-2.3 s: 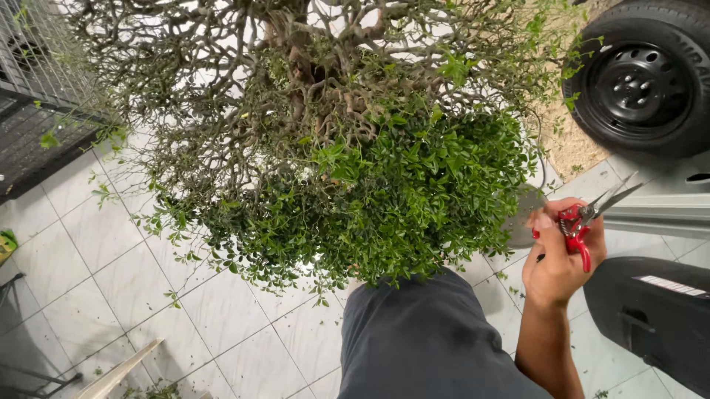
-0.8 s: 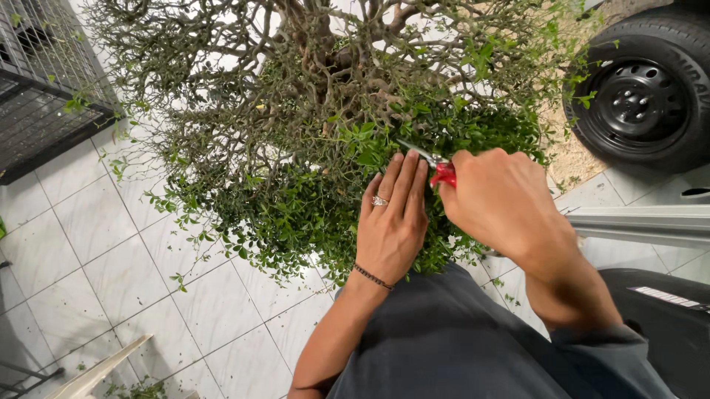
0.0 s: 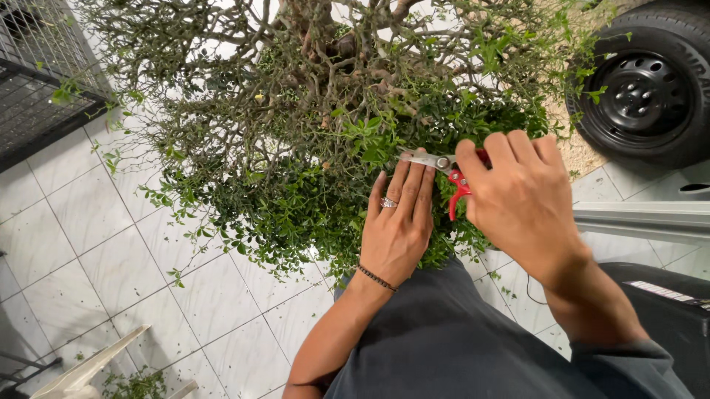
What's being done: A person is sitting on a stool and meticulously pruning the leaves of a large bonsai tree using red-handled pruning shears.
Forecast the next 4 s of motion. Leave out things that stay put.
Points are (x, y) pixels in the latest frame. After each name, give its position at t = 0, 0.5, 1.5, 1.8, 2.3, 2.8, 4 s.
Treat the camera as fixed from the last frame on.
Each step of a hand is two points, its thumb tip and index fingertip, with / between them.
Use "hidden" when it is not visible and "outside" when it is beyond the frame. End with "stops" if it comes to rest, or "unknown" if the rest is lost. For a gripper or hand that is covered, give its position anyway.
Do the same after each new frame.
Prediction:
red-handled pruning shears: (455, 174) (447, 173) (511, 176) (493, 152) (487, 151) (528, 144) (573, 112)
left hand: (431, 201)/(431, 166) (431, 200)/(430, 165) (383, 173)/(392, 134) (414, 163)/(403, 124) (397, 142)/(398, 131) (463, 280)/(472, 268) (455, 276)/(463, 266)
right hand: (492, 179)/(470, 149) (489, 172)/(468, 169) (538, 187)/(526, 158) (538, 147)/(515, 128) (535, 137)/(517, 149) (550, 149)/(537, 126) (561, 109)/(568, 94)

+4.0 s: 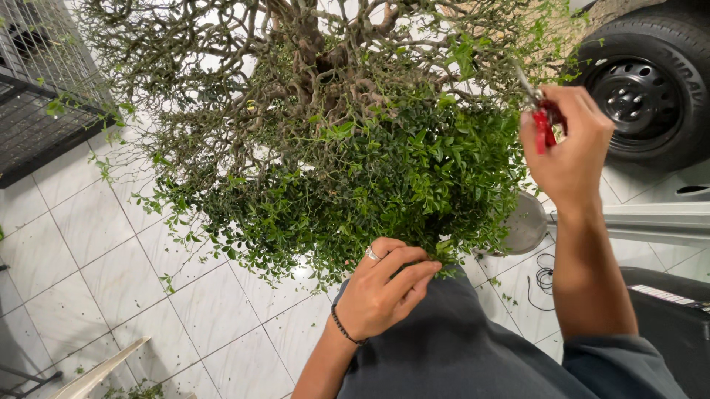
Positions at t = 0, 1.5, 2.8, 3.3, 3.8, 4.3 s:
red-handled pruning shears: (540, 114) (499, 215) (422, 200) (434, 198) (612, 215) (465, 246)
left hand: (429, 273)/(437, 263) (412, 209)/(416, 200) (377, 189)/(394, 163) (380, 190)/(400, 162) (334, 192)/(325, 196) (371, 196)/(366, 178)
right hand: (530, 111)/(535, 97) (502, 209)/(495, 192) (414, 205)/(421, 220) (426, 204)/(420, 207) (631, 201)/(606, 190) (478, 235)/(437, 251)

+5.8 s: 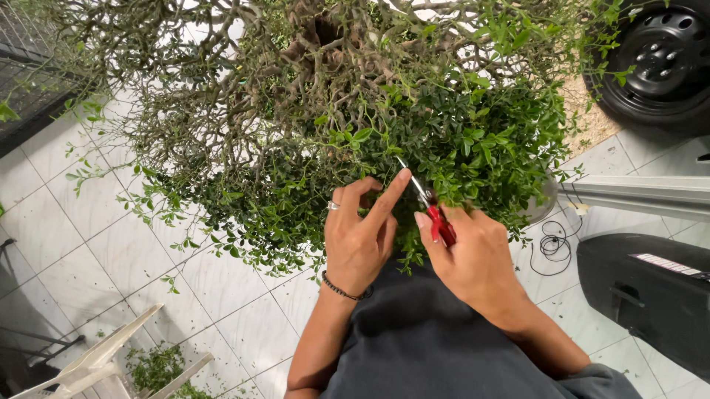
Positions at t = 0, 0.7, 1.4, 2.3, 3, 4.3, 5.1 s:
red-handled pruning shears: (433, 211) (430, 209) (430, 206) (424, 209) (455, 168) (467, 195) (478, 177)
left hand: (380, 202)/(406, 173) (378, 201)/(398, 166) (374, 202)/(396, 168) (369, 205)/(390, 174) (370, 214)/(389, 188) (395, 210)/(420, 168) (402, 212)/(429, 162)
right hand: (420, 217)/(439, 217) (422, 215)/(441, 209) (425, 218)/(444, 208) (416, 215)/(417, 220) (449, 175)/(473, 181) (485, 214)/(476, 168) (465, 179)/(483, 223)

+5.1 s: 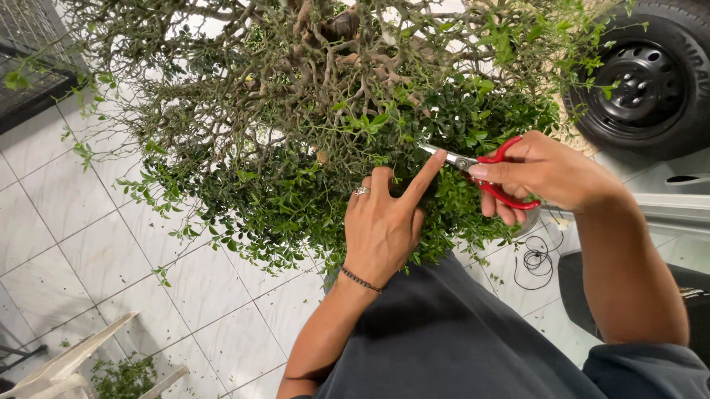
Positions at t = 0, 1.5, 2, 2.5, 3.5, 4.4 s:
right hand: (470, 171)/(486, 215) (463, 170)/(490, 208) (471, 187)/(474, 182) (474, 194)/(485, 137) (484, 196)/(497, 142) (496, 182)/(491, 161)

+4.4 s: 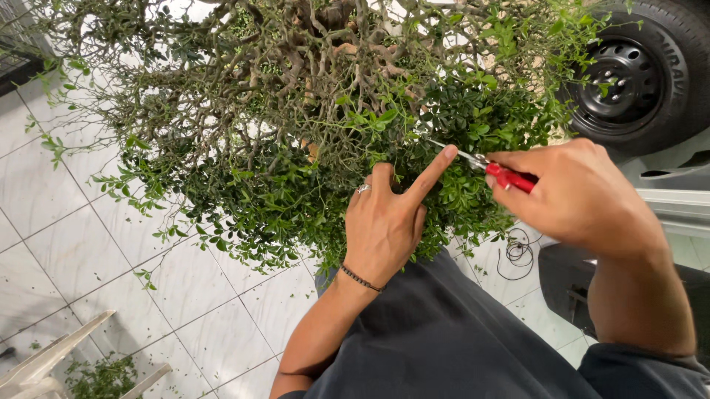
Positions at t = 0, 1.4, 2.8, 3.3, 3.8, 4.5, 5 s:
red-handled pruning shears: (495, 171) (469, 167) (481, 162) (477, 157) (481, 155) (478, 159) (465, 161)
left hand: (407, 196)/(445, 151) (398, 206)/(424, 154) (406, 201)/(431, 150) (405, 200)/(430, 147) (409, 201)/(433, 145) (406, 203)/(433, 150) (401, 206)/(423, 152)
right hand: (496, 181)/(490, 159) (479, 183)/(479, 132) (482, 183)/(490, 143) (479, 178)/(486, 130) (489, 175)/(492, 128) (489, 181)/(488, 129) (477, 179)/(476, 137)

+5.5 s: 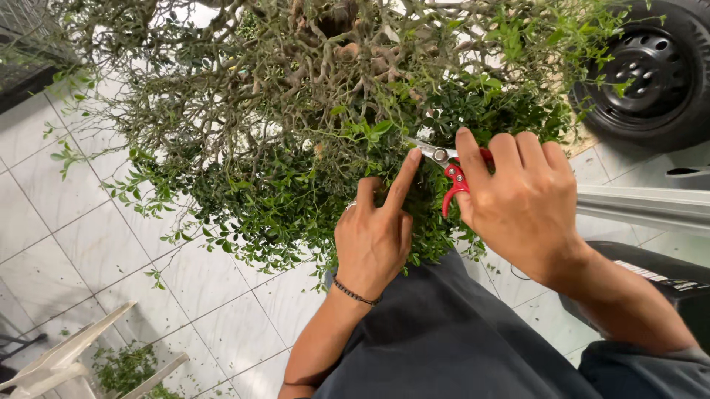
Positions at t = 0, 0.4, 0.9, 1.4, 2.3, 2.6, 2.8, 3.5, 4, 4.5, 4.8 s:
red-handled pruning shears: (454, 168) (452, 167) (460, 170) (456, 170) (449, 165) (456, 166) (455, 165) (461, 169) (460, 166) (442, 231) (433, 229)
left hand: (396, 213)/(414, 156) (396, 213)/(412, 156) (403, 211)/(420, 157) (400, 210)/(418, 154) (400, 205)/(413, 151) (403, 206)/(420, 152) (402, 205)/(418, 150) (406, 207)/(426, 152) (406, 205)/(424, 149) (376, 185)/(390, 151) (370, 171)/(367, 152)
right hand: (482, 174)/(465, 136) (477, 173)/(466, 131) (481, 184)/(474, 143) (474, 188)/(469, 151) (471, 180)/(468, 146) (474, 182)/(477, 139) (470, 180)/(474, 136) (472, 192)/(475, 155) (474, 188)/(472, 149) (443, 246)/(417, 255) (436, 231)/(414, 240)

